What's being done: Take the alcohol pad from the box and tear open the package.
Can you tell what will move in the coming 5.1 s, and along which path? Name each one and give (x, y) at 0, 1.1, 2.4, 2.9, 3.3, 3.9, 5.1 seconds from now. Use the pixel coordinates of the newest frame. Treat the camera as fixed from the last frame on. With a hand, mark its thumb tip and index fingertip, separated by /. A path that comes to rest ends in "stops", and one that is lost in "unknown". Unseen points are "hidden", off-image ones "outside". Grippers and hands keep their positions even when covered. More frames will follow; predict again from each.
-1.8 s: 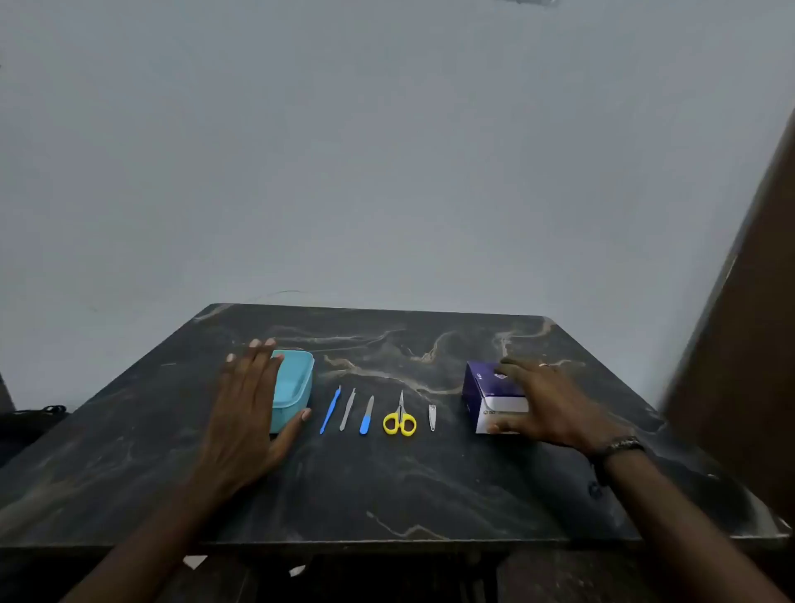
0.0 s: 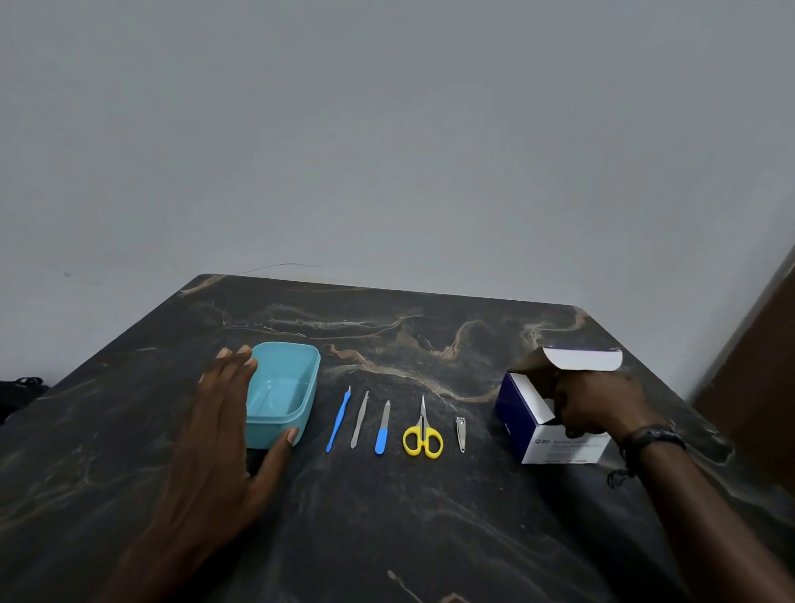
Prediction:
alcohol pad wrapper: hidden hidden hidden (564, 387) (638, 462) (467, 381) (398, 354)
left hand: (293, 418)/(251, 358) (294, 425)/(255, 359) (292, 421)/(256, 359) (288, 425)/(253, 360) (286, 425)/(251, 357) (300, 418)/(277, 358) (389, 352)/(393, 336)
right hand: (567, 424)/(556, 407) (563, 416)/(549, 411) (566, 386)/(546, 377) (581, 386)/(590, 405) (663, 455)/(653, 480) (489, 389)/(493, 405) (421, 349)/(421, 348)

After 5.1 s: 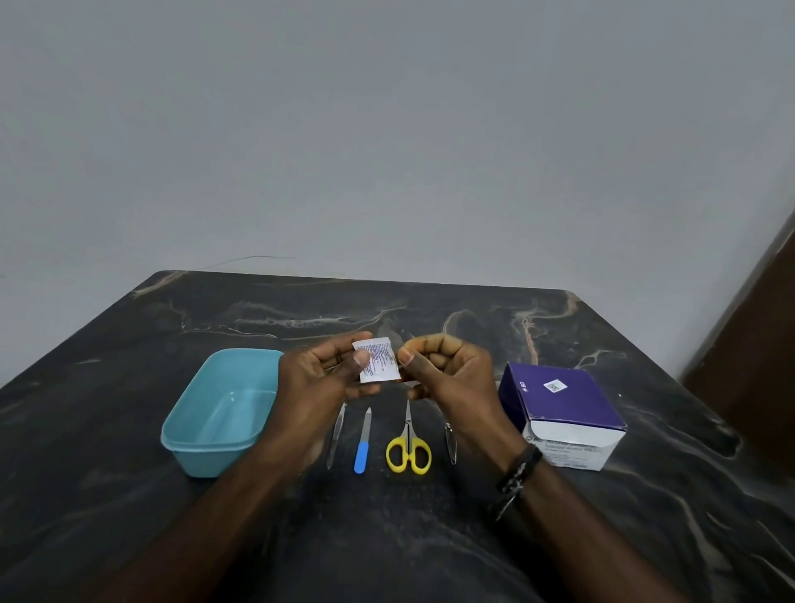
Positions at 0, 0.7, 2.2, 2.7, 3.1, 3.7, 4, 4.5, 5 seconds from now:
alcohol pad wrapper: (376, 359) (384, 371) (379, 374) (380, 378) (382, 381) (377, 374) (378, 372) (379, 369) (429, 367)
left hand: (365, 357)/(370, 338) (374, 367)/(376, 350) (376, 371)/(370, 349) (378, 371)/(374, 353) (382, 373)/(377, 354) (376, 368)/(369, 351) (375, 364)/(369, 352) (375, 360)/(366, 350) (323, 335)/(322, 337)
right hand: (402, 353)/(403, 351) (408, 370)/(400, 368) (399, 375)/(390, 368) (398, 378)/(394, 373) (397, 375)/(391, 382) (406, 357)/(403, 358) (426, 361)/(421, 356) (396, 363)/(392, 376) (445, 371)/(448, 384)

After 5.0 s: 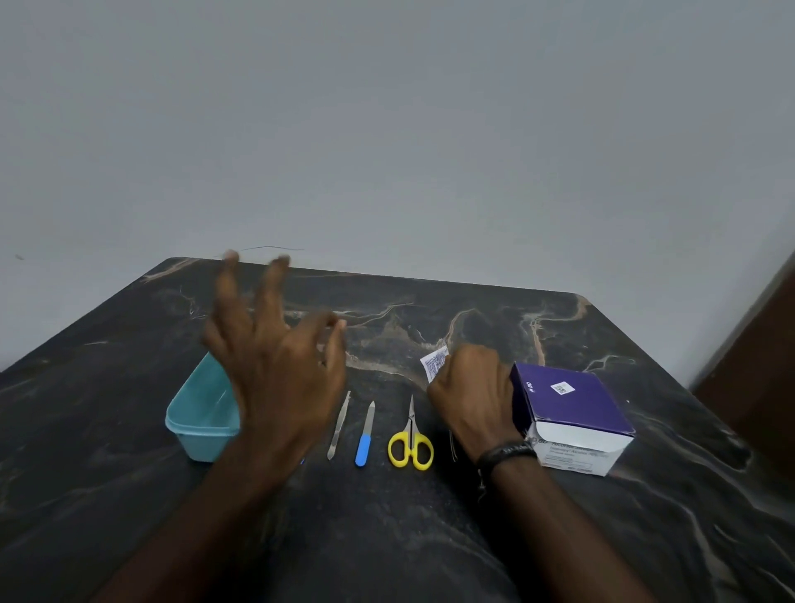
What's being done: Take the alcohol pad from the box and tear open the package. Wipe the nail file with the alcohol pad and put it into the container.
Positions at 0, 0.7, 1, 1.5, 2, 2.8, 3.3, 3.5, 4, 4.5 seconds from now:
alcohol pad wrapper: (436, 363) (432, 380) stops
small white alcohol pad: hidden hidden hidden (438, 341) (416, 346) (418, 342) (422, 348) stops
blue plastic cuticle tool: hidden hidden hidden (371, 345) (415, 360) (410, 369) (409, 378) stops
left hand: (331, 326)/(330, 327) (324, 392)/(308, 400) (328, 402)/(318, 401) (368, 348)/(356, 368) (416, 373)/(416, 382) (411, 376)/(409, 375) (412, 385)/(415, 373) (415, 387)/(417, 377) stops
right hand: (452, 368)/(454, 381) (457, 359)/(455, 358) (452, 370)/(453, 350) (449, 338)/(441, 324) (423, 344)/(428, 330) (428, 341)/(435, 320) (425, 346)/(432, 325) (431, 343)/(439, 323) (424, 346)/(432, 329) (431, 344)/(439, 329)

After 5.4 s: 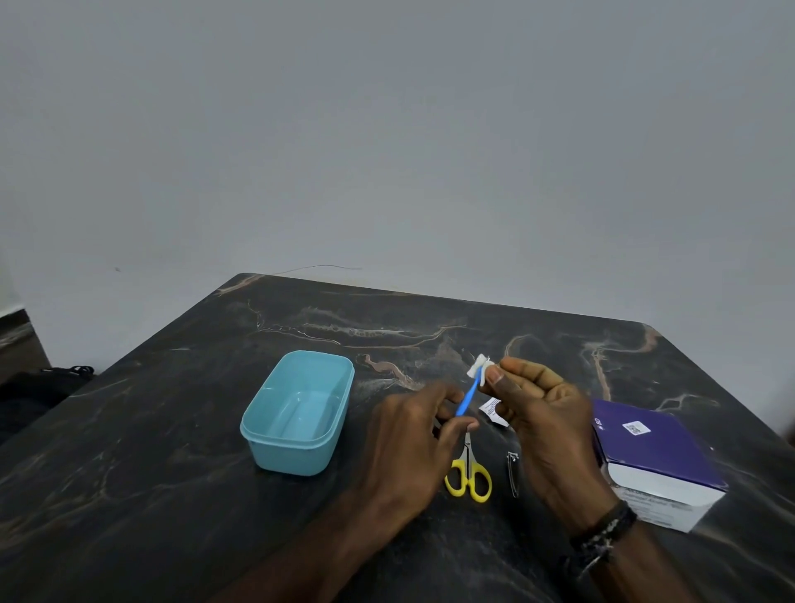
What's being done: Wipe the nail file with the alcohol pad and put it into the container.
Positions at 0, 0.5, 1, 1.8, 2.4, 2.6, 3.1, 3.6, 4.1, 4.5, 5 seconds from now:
small white alcohol pad: (481, 369) (491, 369) (475, 381) (436, 416) (439, 425) (446, 417) (450, 408) (471, 387) (470, 387) (506, 370) (515, 368)
blue plastic cuticle tool: (466, 402) (471, 409) (437, 363) (426, 374) (441, 390) (447, 400) (452, 391) (477, 372) (474, 375) (492, 393) (491, 396)
left hand: (482, 419)/(472, 397) (485, 423)/(474, 402) (433, 357)/(436, 361) (425, 358)/(432, 358) (444, 376)/(448, 376) (452, 381)/(454, 391) (446, 375)/(455, 382) (471, 410)/(458, 384) (467, 414)/(464, 407) (474, 424)/(473, 417) (469, 419)/(472, 417)
right hand: (490, 372)/(500, 361) (496, 371)/(506, 359) (478, 384)/(482, 365) (443, 411)/(449, 396) (441, 422)/(458, 407) (449, 414)/(467, 405) (450, 405)/(474, 401) (471, 385)/(489, 388) (470, 386)/(488, 392) (501, 368)/(523, 381) (513, 368)/(541, 377)

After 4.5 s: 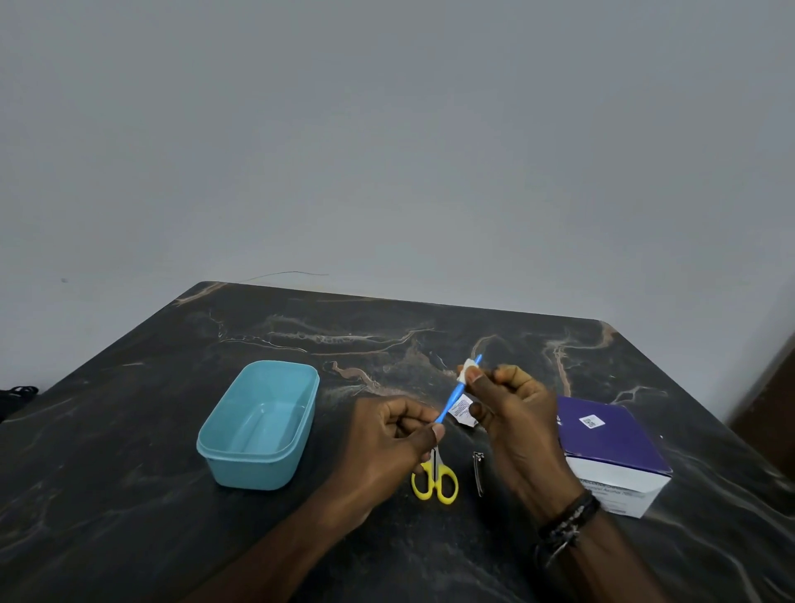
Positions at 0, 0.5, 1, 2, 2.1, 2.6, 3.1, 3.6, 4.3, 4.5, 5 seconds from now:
small white alcohol pad: (468, 372) (477, 369) (420, 403) (404, 426) (405, 424) (407, 425) (401, 434) (435, 394) (438, 390) (461, 373) (492, 355)
blue plastic cuticle tool: (456, 394) (454, 398) (389, 377) (388, 389) (400, 402) (406, 411) (401, 409) (437, 385) (439, 387) (451, 399) (443, 374)
left hand: (439, 426)/(438, 420) (434, 421)/(436, 419) (381, 354)/(387, 368) (387, 364)/(393, 362) (400, 373)/(406, 373) (409, 380)/(414, 384) (402, 375)/(410, 379) (440, 422)/(426, 393) (433, 418)/(434, 411) (440, 429)/(444, 422) (429, 411)/(433, 404)
right hand: (463, 370)/(483, 382) (475, 369)/(501, 377) (422, 409)/(449, 402) (409, 424)/(426, 413) (410, 420)/(429, 409) (408, 423)/(430, 413) (401, 429)/(423, 417) (437, 387)/(459, 391) (441, 386)/(465, 391) (464, 370)/(492, 376) (500, 354)/(523, 367)

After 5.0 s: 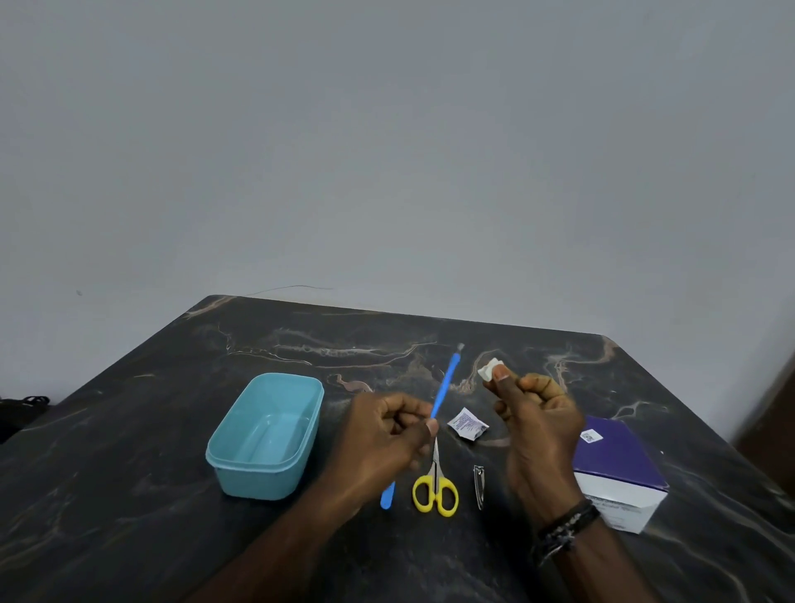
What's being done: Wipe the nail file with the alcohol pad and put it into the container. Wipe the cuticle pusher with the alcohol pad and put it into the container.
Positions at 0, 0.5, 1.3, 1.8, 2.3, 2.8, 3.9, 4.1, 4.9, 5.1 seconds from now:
small white alcohol pad: (491, 369) (472, 378) (453, 390) (452, 388) (453, 388) (448, 393) (451, 393) (440, 400) (454, 395) (439, 405)
blue plastic cuticle tool: (443, 388) (267, 397) (272, 423) (275, 437) stops
slim silver metal manicure tool: (368, 462) (368, 462) (368, 462) (393, 416) (411, 381) (430, 391) (444, 409) (441, 402) (448, 412) (441, 407)
left hand: (429, 424)/(433, 417) (237, 426)/(221, 431) (333, 379)/(329, 372) (366, 468)/(376, 444) (405, 392)/(400, 399) (426, 409)/(433, 403) (437, 423)/(444, 422) (430, 416)/(444, 417) (427, 424)/(439, 439) (423, 419)/(432, 430)
right hand: (498, 369)/(521, 381) (477, 375)/(499, 386) (461, 386)/(469, 375) (460, 388)/(460, 378) (460, 387)/(460, 381) (453, 393)/(455, 387) (457, 396)/(470, 374) (445, 403)/(459, 377) (456, 398)/(469, 375) (444, 407)/(455, 381)

